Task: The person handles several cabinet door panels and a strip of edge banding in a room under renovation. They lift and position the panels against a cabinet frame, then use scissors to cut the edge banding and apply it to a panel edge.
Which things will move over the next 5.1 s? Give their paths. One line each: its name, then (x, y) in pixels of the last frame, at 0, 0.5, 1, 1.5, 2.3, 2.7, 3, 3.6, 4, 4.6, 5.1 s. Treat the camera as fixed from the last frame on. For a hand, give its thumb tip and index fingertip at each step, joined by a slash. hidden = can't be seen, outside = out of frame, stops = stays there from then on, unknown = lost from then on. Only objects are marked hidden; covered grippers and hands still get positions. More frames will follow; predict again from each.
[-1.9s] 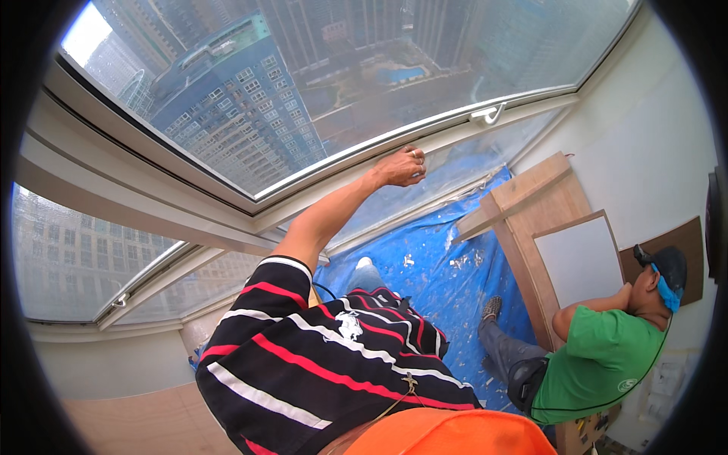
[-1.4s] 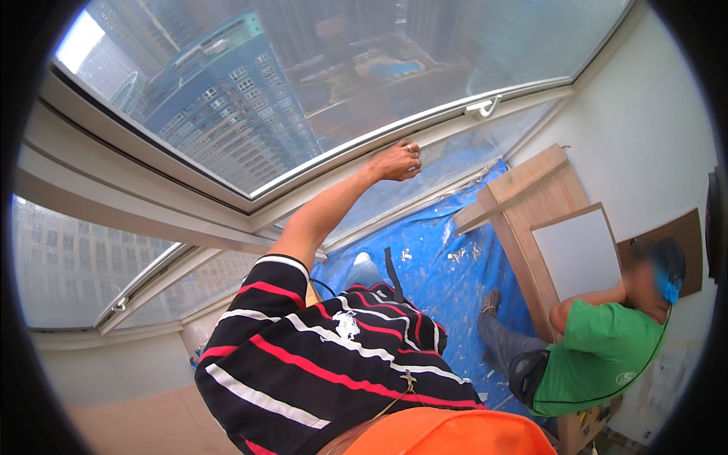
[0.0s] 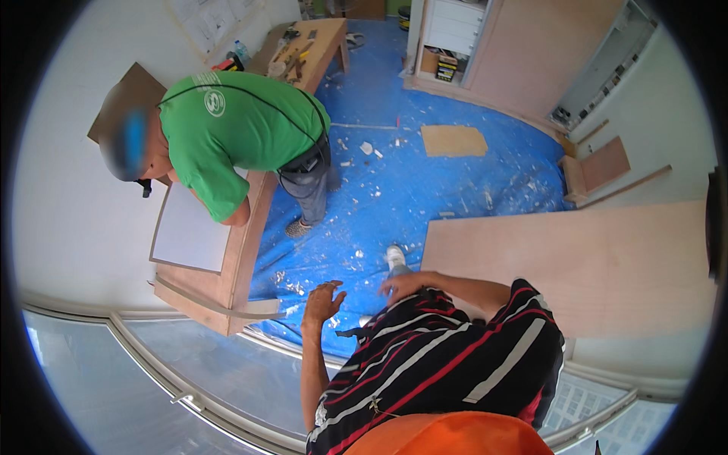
left hand: (343, 295)/(339, 285) (395, 211)/(392, 202) (438, 170)/(439, 167) (454, 115)/(454, 113) (474, 79)/(471, 79) (453, 63)/(448, 65) (420, 40)/(417, 40) (389, 22)/(386, 24) (374, 1)/(373, 2) outside outside
right hand: (392, 302)/(382, 295) (431, 231)/(414, 223) (454, 180)/(444, 171) (460, 114)/(453, 101) (485, 65)/(480, 61) (456, 48)/(451, 46) (435, 59)/(434, 60) (395, 38)/(394, 40) (379, 12)/(378, 13) outside/(383, 1) (393, 8)/(393, 10)

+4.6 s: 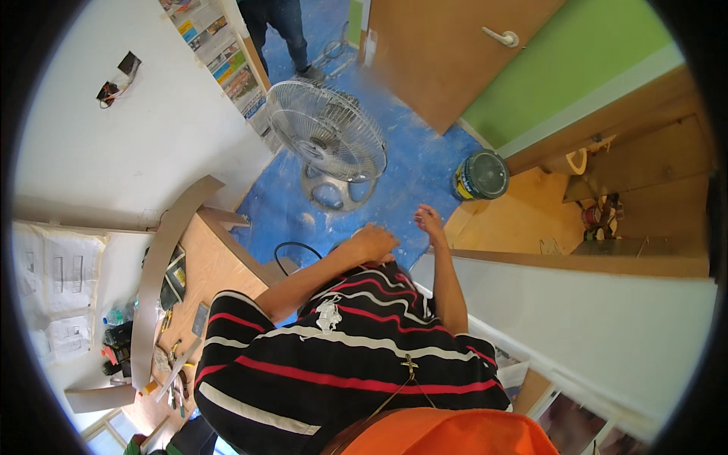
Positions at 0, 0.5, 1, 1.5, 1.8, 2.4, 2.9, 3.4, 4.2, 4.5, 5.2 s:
left hand: (390, 262)/(394, 247) (438, 188)/(432, 180) (463, 110)/(453, 107) (407, 32)/(400, 31) (370, 10)/(363, 11) outside outside outside outside outside outside
right hand: (418, 211)/(417, 207) (448, 190)/(446, 190) (432, 109)/(428, 111) (400, 66)/(398, 68) (377, 46)/(375, 48) (310, 11)/(309, 14) outside outside outside outside outside

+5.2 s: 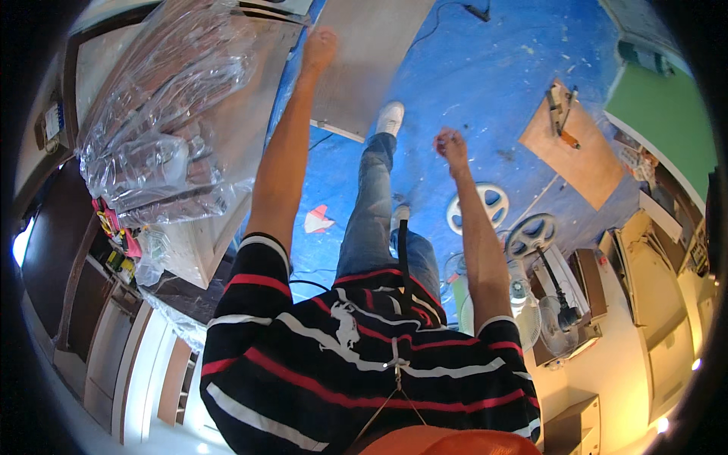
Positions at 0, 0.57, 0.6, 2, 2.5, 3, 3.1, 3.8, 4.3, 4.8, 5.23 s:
low wooden step bench: (364, 55) (360, 46) (359, 46) (649, 188) (653, 244) (650, 264) (652, 265) (667, 264) stops
left hand: (333, 37)/(330, 36) (324, 20)/(311, 23) (324, 20)/(311, 24) (669, 179)/(648, 145) (678, 231)/(672, 215) (670, 258)/(668, 246) (670, 262)/(669, 250) (679, 259)/(679, 250) (679, 257)/(677, 248) stops
right hand: (440, 133)/(439, 132) (406, 39)/(410, 39) (403, 35)/(406, 36) (635, 247)/(626, 217) (641, 271)/(638, 255) (641, 277)/(638, 265) (642, 278)/(640, 265) (660, 276)/(658, 267) stops

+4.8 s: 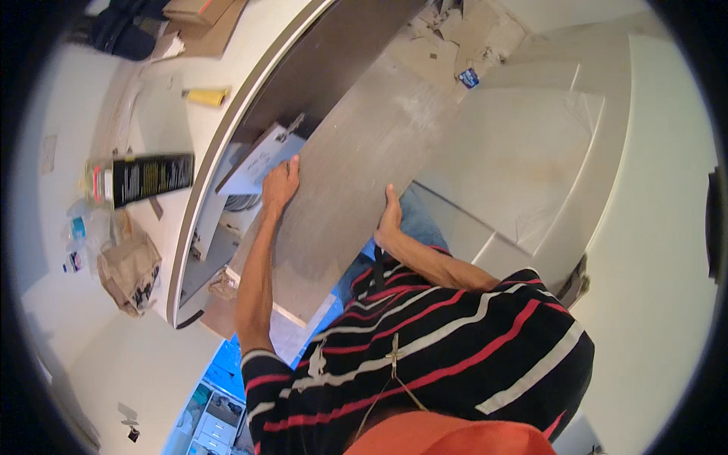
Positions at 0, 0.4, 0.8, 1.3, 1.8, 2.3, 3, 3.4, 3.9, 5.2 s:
low wooden step bench: (350, 173) (361, 157) (395, 114) (433, 67) (433, 56) (431, 60) (434, 54) stops
white hinged cabinet door with handwriting: (260, 162) (260, 162) (260, 162) (260, 162) (260, 162) (260, 162) (260, 162) (266, 173) (279, 183) (374, 58)
left hand: (295, 156)/(289, 169) (316, 126)/(310, 139) (348, 93)/(338, 108) (402, 47)/(394, 58) (407, 35)/(399, 43) (406, 41)/(399, 42) (316, 170)/(318, 172) (306, 230)/(308, 231) (285, 246)/(282, 243) (287, 95)/(278, 82)
right hand: (388, 187)/(377, 185) (410, 154)/(396, 155) (440, 117)/(425, 118) (468, 72)/(457, 79) (461, 59)/(452, 63) (459, 69)/(454, 74) (411, 66)/(411, 61) (263, 172)/(253, 161) (265, 188)/(263, 180) (348, 0)/outside

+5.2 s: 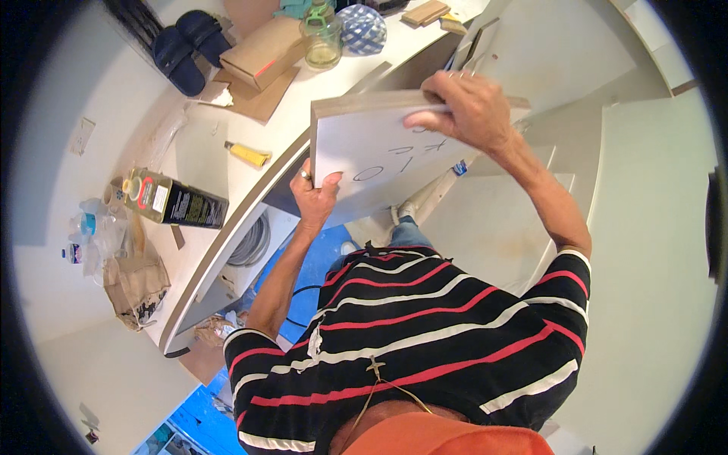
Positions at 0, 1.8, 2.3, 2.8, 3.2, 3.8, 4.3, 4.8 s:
white hinged cabinet door with handwriting: (392, 154) outside (405, 3) outside (336, 33) (344, 4) outside outside
left hand: (337, 174)/(327, 161) outside outside outside (358, 11)/(324, 20) outside outside outside

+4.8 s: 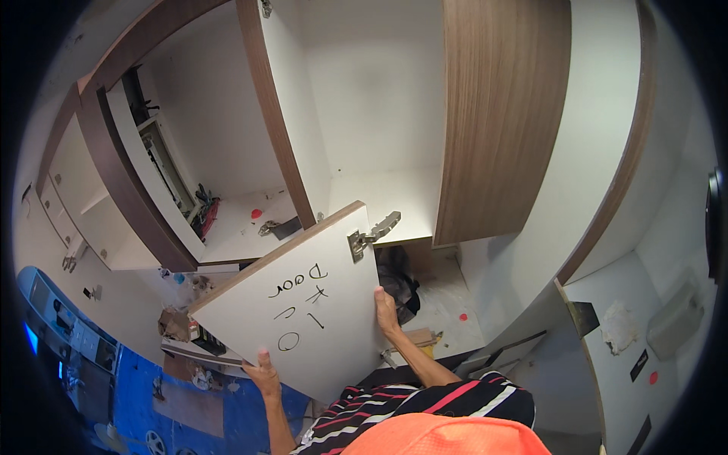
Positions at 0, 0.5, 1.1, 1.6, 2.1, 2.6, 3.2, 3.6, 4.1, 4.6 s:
white hinged cabinet door with handwriting: (307, 309) (303, 315) (346, 319) (353, 326) (347, 327) (349, 337) (339, 343) (341, 333) (352, 316) (320, 326)
left hand: (262, 350)/(250, 343) (262, 357)/(256, 348) (321, 351)/(311, 347) (327, 360)/(313, 357) (321, 355)/(319, 356) (312, 369)/(314, 372) (307, 374)/(307, 376) (303, 364)/(307, 366) (330, 357)/(323, 355) (319, 370)/(307, 365)
right hand: (379, 287)/(364, 294) (378, 287)/(366, 296) (404, 281)/(398, 295) (409, 283)/(403, 296) (407, 343)/(406, 321) (413, 351)/(403, 331) (420, 331)/(403, 329) (406, 318)/(400, 311) (389, 289)/(385, 298) (369, 296)/(367, 298)

